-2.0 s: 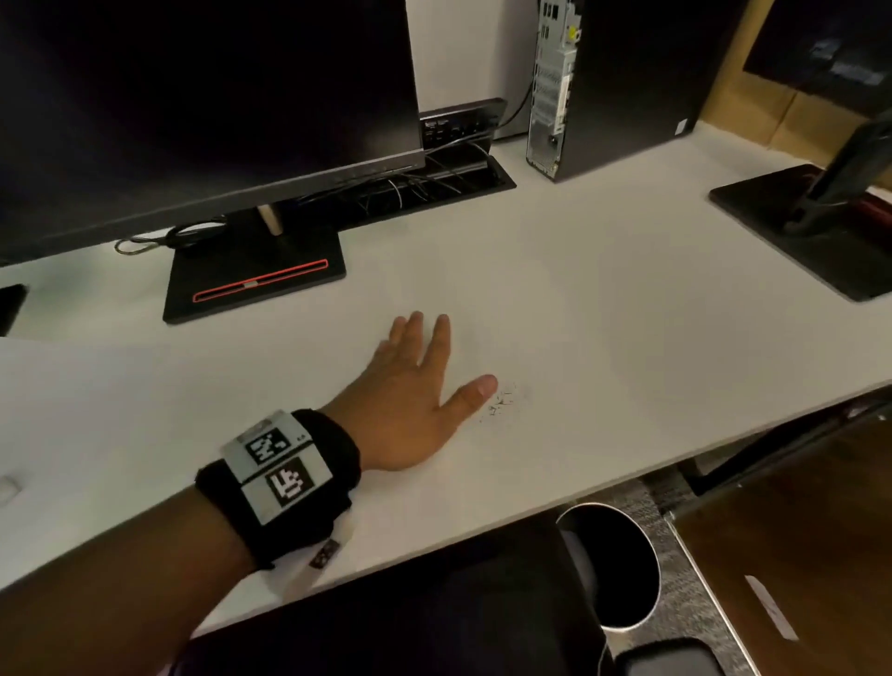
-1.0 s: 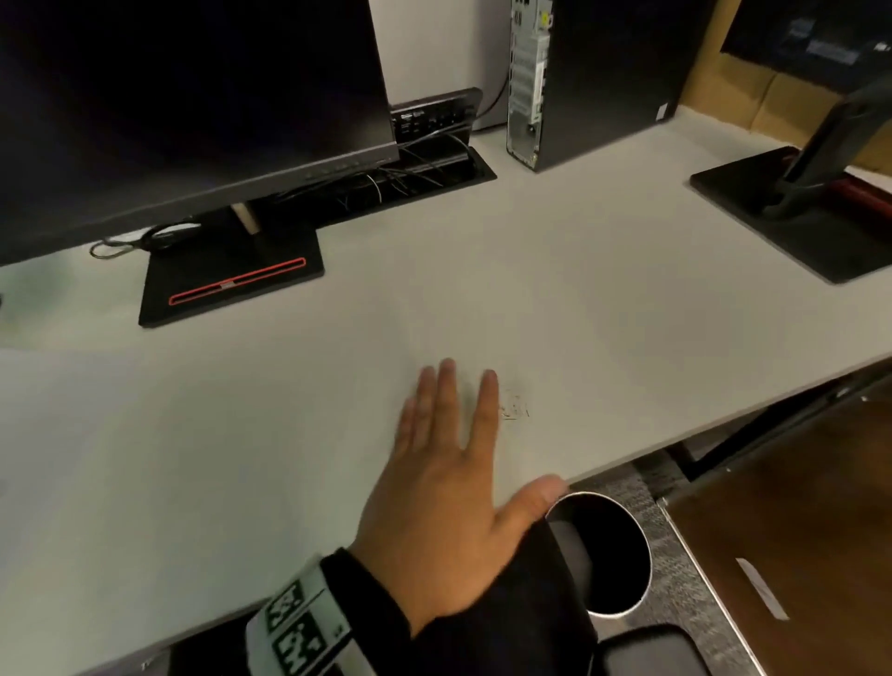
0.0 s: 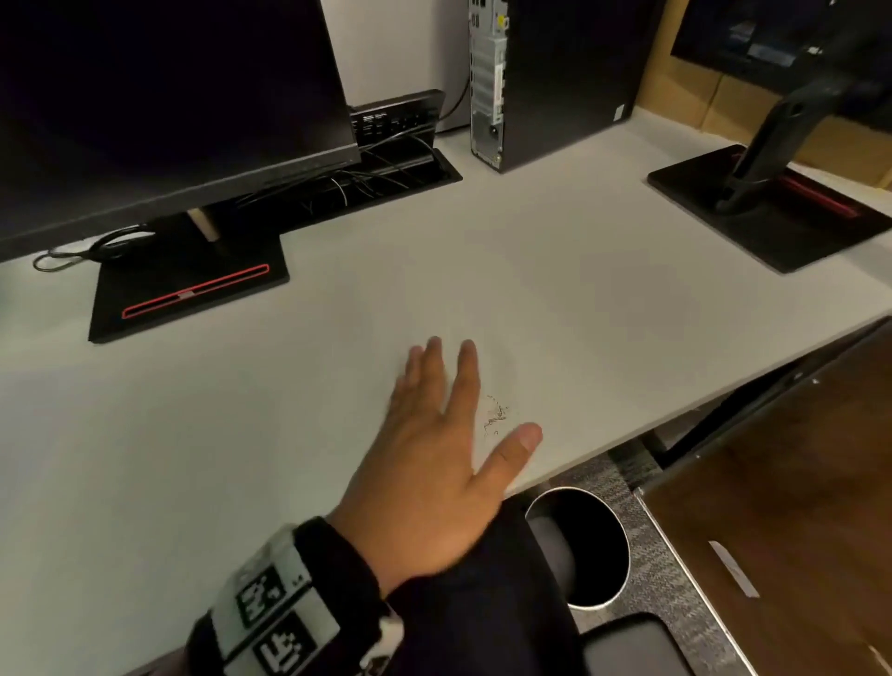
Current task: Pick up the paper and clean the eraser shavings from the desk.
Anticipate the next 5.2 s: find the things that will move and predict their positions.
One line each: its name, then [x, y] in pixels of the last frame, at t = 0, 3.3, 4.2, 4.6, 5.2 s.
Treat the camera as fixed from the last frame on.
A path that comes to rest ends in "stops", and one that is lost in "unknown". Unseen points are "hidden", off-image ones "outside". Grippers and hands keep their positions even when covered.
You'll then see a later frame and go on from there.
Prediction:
black waste bin with silver rim: [578, 548] hidden hidden [605, 506] [638, 504]

